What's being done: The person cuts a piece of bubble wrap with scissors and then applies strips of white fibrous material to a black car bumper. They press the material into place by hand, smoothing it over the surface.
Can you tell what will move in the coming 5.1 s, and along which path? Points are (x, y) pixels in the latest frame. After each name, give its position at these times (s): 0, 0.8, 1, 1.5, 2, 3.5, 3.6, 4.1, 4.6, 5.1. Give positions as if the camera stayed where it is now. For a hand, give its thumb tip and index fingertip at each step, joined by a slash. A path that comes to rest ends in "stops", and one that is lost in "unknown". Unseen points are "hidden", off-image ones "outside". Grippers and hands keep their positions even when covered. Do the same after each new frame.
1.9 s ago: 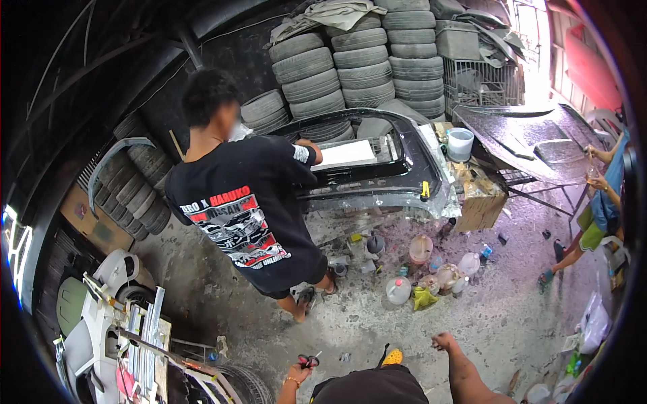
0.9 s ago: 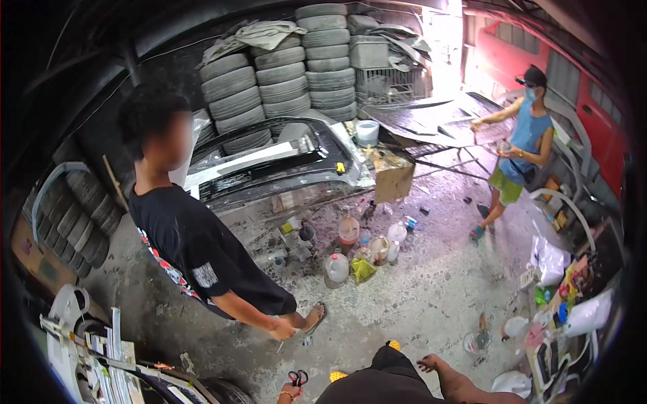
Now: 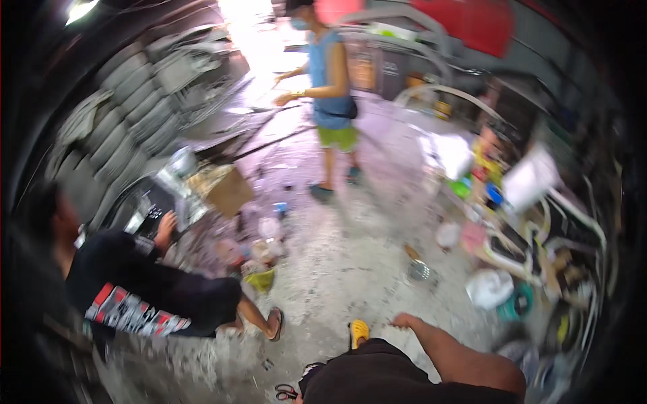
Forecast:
red-handled scissors: (286, 392) (310, 370) (335, 350) (430, 273) (430, 203) (386, 114) (389, 115) (409, 119) (417, 125) (418, 130)
clear plastic bag: (448, 154) (448, 154) (448, 154) (448, 154) (448, 154) (448, 154) (448, 154) (448, 154) (449, 137) (442, 124)
left hand: (306, 385)/(302, 387) (320, 374)/(315, 371) (345, 352)/(341, 347) (443, 268)/(451, 256) (427, 195)/(429, 203) (386, 116)/(382, 115) (384, 116)/(386, 118) (410, 120)/(408, 121) (418, 126)/(416, 127) (419, 130)/(416, 131)
right hand: (384, 326)/(392, 328) (416, 377)/(417, 380) (413, 339)/(413, 343) (443, 251)/(436, 252) (453, 187)/(445, 188) (443, 136)/(442, 139) (438, 139)/(437, 143) (460, 157)/(468, 165) (453, 145)/(452, 146) (430, 177)/(430, 178)

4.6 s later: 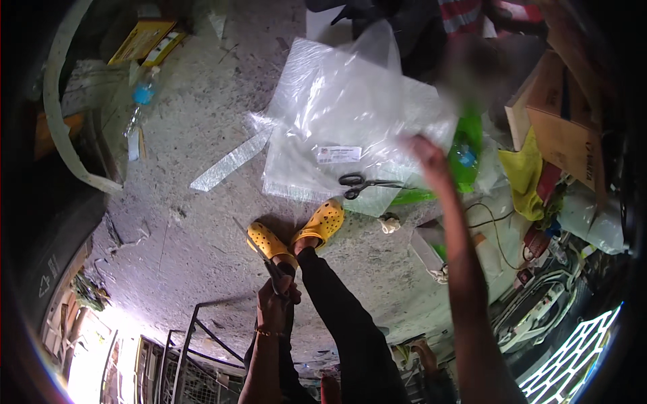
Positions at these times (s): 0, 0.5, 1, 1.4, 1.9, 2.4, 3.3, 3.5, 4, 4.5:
red-handled scissors: (270, 267) (283, 256) (292, 250) (262, 256) (252, 259) (254, 262) (267, 267) (269, 269) (278, 262) (254, 256)
clear plastic bag: (349, 111) (357, 226) (357, 226) (357, 226) (357, 226) (357, 226) (357, 226) (357, 226) (336, 197) (342, 199)
large white fiberglass sheet: (339, 106) (339, 106) (370, 110) (346, 150) (375, 117) (407, 86) (407, 147) (409, 139) (366, 112) (366, 112)
left hand: (286, 278)/(290, 283) (301, 271)/(300, 276) (312, 268)/(309, 265) (277, 263)/(280, 265) (265, 268)/(264, 271) (267, 274)/(266, 275) (280, 279)/(278, 282) (279, 276)/(279, 280) (294, 274)/(296, 278) (265, 268)/(274, 267)
right hand: (411, 149)/(400, 139) (405, 224)/(401, 218) (422, 108)/(424, 87) (371, 228)/(366, 219) (446, 161)/(448, 153) (498, 122)/(506, 108) (485, 198)/(491, 193) (494, 185)/(512, 183) (316, 216)/(315, 203) (286, 181)/(287, 170)

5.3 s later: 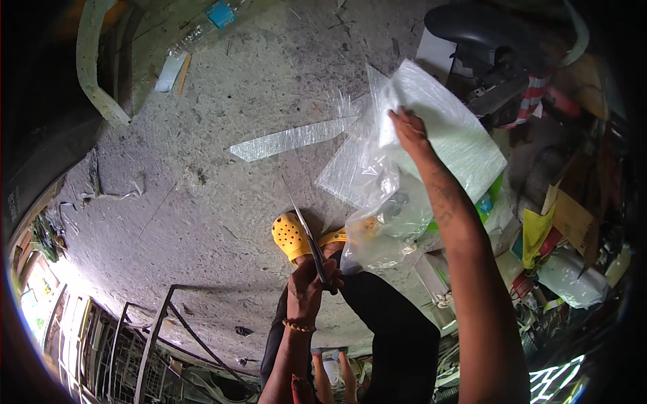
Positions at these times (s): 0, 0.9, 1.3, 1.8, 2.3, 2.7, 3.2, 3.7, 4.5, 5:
red-handled scissors: (314, 250) (301, 236) (282, 245) (304, 259) (199, 310) hidden hidden hidden hidden hidden
triangular white fiberglass piece: (377, 83) (364, 81) (364, 90) (452, 184) (534, 403) outside hidden hidden hidden hidden
left hand: (330, 262)/(331, 266) (322, 258)/(322, 259) (299, 259)/(298, 261) (322, 281)/(321, 285) (215, 324)/(206, 325) (441, 353)/(427, 348) (453, 375)/(447, 369) (483, 356)/(480, 350) (464, 363)/(464, 360) (467, 357)/(469, 355)
right hand: (395, 122)/(391, 112) (367, 84)/(370, 73) (360, 74)/(364, 67) (454, 199)/(454, 192) (536, 362)/(537, 356) outside outside (330, 397)/(325, 397) (384, 389)/(380, 388) (401, 389)/(398, 390)

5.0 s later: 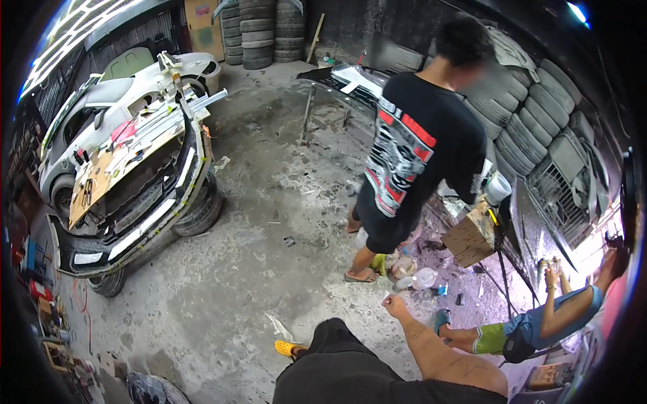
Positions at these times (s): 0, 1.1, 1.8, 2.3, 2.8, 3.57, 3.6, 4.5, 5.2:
red-handled scissors: hidden hidden (233, 159) (236, 138) (253, 122) (264, 124) stops
triangular white fiberglass piece: hidden hidden (280, 215) (323, 157) (281, 170) (279, 154) (279, 153) (278, 159) (278, 159)
left hand: (262, 383)/(266, 390) (200, 226)/(197, 234) (233, 160)/(228, 162) (242, 138)/(238, 141) (253, 121)/(250, 122) (256, 125)/(260, 125) stops
right hand: (381, 304)/(384, 302) (319, 203)/(322, 203) (294, 214)/(294, 215) (326, 158)/(328, 161) (288, 171)/(289, 174) (285, 155)/(286, 159) (286, 154)/(287, 158) (285, 161)/(286, 163) (285, 160)/(285, 163)

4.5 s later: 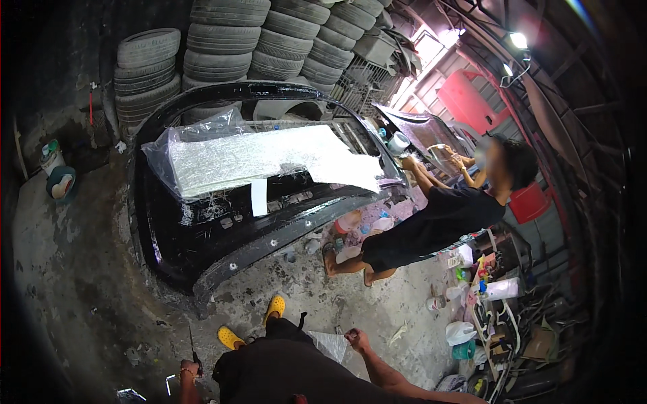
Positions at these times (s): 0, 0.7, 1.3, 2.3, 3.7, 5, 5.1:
red-handled scissors: (195, 357) (201, 360) (199, 359) (268, 370) (412, 374) outside outside
triangular white fiberglass piece: (331, 345) (334, 344) (332, 344) (294, 261) hidden outside outside
left hand: (199, 373)/(196, 369) (201, 375)/(197, 371) (201, 374)/(198, 369) (276, 371)/(275, 373) (415, 368)/(416, 362) outside outside
right hand: (344, 336)/(346, 335) (347, 336)/(349, 336) (346, 336)/(347, 335) (308, 264)/(306, 262) (330, 369)/(329, 367) outside outside

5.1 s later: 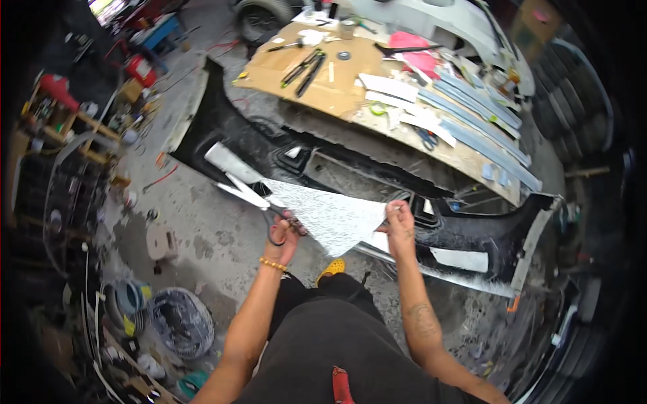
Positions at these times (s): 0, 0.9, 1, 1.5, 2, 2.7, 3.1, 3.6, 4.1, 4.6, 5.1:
red-handled scissors: (265, 206) (315, 184) (286, 203) (299, 226) (309, 233) (316, 238) (337, 240) (348, 245) (342, 240) (381, 221) (381, 221)
triangular white fiberglass piece: (334, 217) (358, 227) (365, 229) (357, 223) (355, 228) (351, 228) (368, 230) (376, 239) (387, 271) (382, 266) (393, 265)
small white fiberglass strip: hidden hidden hidden hidden hidden hidden hidden hidden hidden (395, 253) (353, 199)
left hand: (281, 223)/(284, 216) (302, 195)/(303, 192) (276, 209)/(277, 206) (276, 228)/(279, 223) (289, 236)/(290, 231) (300, 240)/(301, 237) (321, 243)/(320, 241) (341, 248)/(340, 246) (337, 243)/(340, 236) (395, 245)/(391, 244) (354, 201)/(348, 201)
right hand: (389, 206)/(389, 206) (360, 245)/(373, 235) (365, 249)/(380, 238) (357, 242)/(380, 226) (354, 248)/(375, 230) (348, 250)/(374, 227) (370, 249)/(390, 227) (379, 252)/(390, 232) (389, 280)/(405, 269) (386, 271)/(400, 261) (393, 262)/(398, 251)

